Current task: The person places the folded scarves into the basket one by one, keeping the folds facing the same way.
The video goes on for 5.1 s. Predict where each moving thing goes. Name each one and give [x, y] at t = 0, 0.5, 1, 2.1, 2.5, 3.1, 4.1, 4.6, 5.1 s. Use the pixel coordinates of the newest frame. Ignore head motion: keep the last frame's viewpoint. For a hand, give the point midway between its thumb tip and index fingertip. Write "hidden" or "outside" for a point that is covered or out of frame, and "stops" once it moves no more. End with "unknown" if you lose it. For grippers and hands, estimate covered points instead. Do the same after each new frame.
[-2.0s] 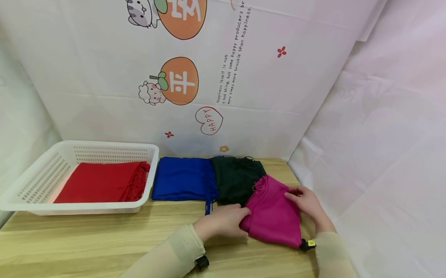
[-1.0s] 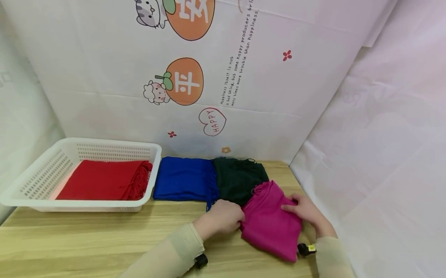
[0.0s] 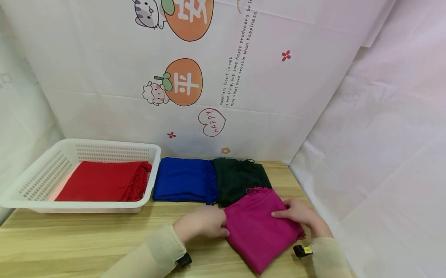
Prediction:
folded magenta scarf: [261, 229] [263, 228] [261, 229] [255, 228] [247, 224] [234, 219] [208, 207] [190, 196] [173, 188]
left hand: [226, 233] [240, 231] [235, 233] [234, 220] [229, 207] [218, 198] [195, 181] [176, 171] [158, 162]
right hand: [278, 210] [277, 212] [277, 215] [268, 213] [261, 213] [248, 209] [228, 198] [214, 186] [200, 178]

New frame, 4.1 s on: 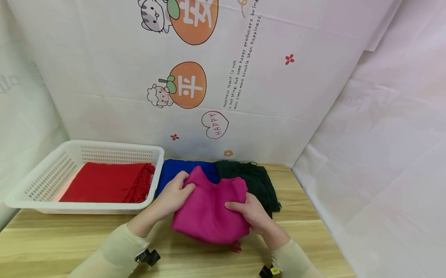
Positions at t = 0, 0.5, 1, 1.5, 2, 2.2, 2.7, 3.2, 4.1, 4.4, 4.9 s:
folded magenta scarf: [211, 209] [193, 198] [177, 189] [162, 182] [148, 176] [141, 174] [126, 173] [118, 173] [110, 173] [108, 175] [106, 176]
left hand: [198, 183] [179, 172] [162, 164] [145, 156] [130, 151] [122, 150] [110, 149] [102, 150] [95, 150] [93, 152] [90, 155]
right hand: [231, 200] [217, 188] [203, 180] [192, 173] [181, 168] [174, 168] [162, 167] [154, 168] [143, 167] stops

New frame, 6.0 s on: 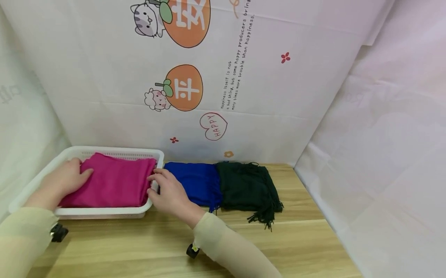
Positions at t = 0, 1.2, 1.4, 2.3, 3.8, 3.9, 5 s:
left hand: [90, 169] [125, 173] [130, 171] [151, 171] [209, 182] [211, 182] [229, 192]
right hand: [153, 184] [200, 179] [207, 177] [235, 173] [264, 172] [264, 172] [267, 178]

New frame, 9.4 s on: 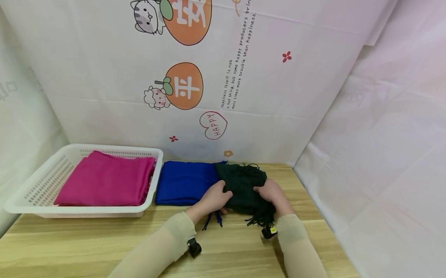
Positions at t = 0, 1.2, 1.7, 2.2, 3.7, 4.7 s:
folded dark green scarf: [244, 189] [240, 189] [236, 187] [230, 186] [212, 189] [207, 189]
left hand: [233, 185] [225, 178] [223, 177] [216, 182] [199, 184] [194, 185]
right hand: [264, 185] [258, 179] [255, 176] [250, 175] [231, 178] [227, 178]

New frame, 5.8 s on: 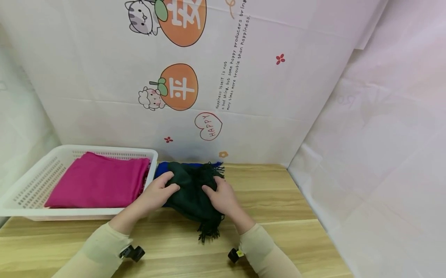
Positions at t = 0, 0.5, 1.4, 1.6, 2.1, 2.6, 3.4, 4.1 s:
folded dark green scarf: [192, 192] [190, 192] [187, 192] [186, 193] [178, 192] [174, 192] [167, 185] [147, 184]
left hand: [179, 185] [178, 185] [176, 183] [174, 184] [167, 179] [161, 179] [151, 178] [127, 176]
right hand: [212, 180] [211, 180] [207, 181] [206, 181] [200, 181] [195, 179] [191, 173] [173, 171]

